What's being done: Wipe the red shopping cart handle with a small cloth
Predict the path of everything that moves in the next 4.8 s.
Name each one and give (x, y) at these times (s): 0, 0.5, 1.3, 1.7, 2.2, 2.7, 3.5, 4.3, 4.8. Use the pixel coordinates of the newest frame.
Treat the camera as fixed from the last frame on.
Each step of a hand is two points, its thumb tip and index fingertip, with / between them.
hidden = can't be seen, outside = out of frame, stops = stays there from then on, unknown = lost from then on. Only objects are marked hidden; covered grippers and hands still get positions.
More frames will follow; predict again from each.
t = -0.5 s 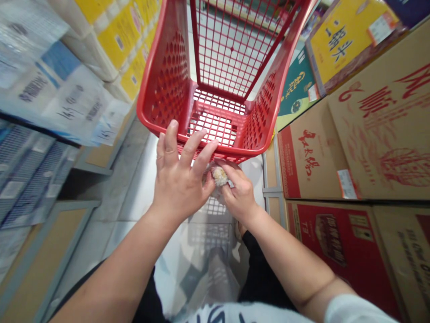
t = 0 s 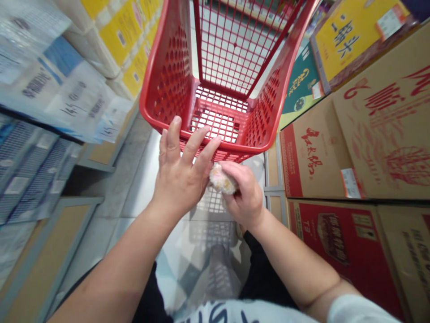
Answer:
red shopping cart: (219, 76) (222, 69) (234, 33) (235, 34) (232, 33) (234, 25) (225, 43) (181, 52) (155, 57)
small crumpled cloth: (222, 179) (221, 170) (224, 170) (223, 169) (228, 166) (231, 167) (226, 178) (219, 180) (224, 167)
left hand: (213, 165)/(219, 143) (207, 164)/(217, 142) (196, 165)/(216, 138) (199, 164)/(219, 141) (201, 162)/(219, 145) (202, 163)/(222, 145) (188, 166)/(201, 152) (200, 179)/(198, 168) (192, 171)/(189, 169)
right hand: (223, 186)/(221, 168) (236, 174)/(228, 164) (229, 169)/(225, 165) (232, 174)/(224, 168) (232, 171)/(227, 166) (237, 172)/(230, 164) (234, 180)/(235, 173) (228, 176)/(222, 170) (223, 169)/(222, 158)

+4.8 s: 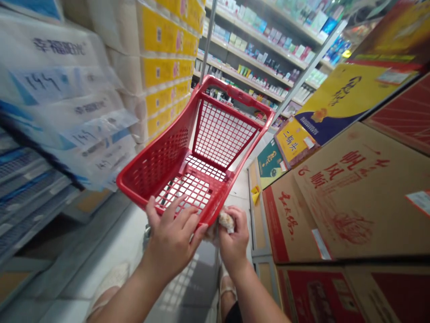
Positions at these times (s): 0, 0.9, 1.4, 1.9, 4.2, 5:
red shopping cart: (196, 157) (205, 157) (205, 158) (208, 164) (220, 167) (219, 165)
small crumpled cloth: (223, 223) (226, 214) (223, 221) (227, 219) (226, 218) (231, 218)
left hand: (203, 225)/(200, 222) (208, 221)/(208, 220) (204, 224)/(202, 223) (202, 229)/(198, 230) (211, 222)/(212, 210) (211, 220)/(213, 209)
right hand: (222, 225)/(222, 215) (228, 219)/(229, 207) (224, 222)/(227, 210) (228, 215)/(231, 208) (229, 217)/(234, 204) (227, 221)/(229, 212)

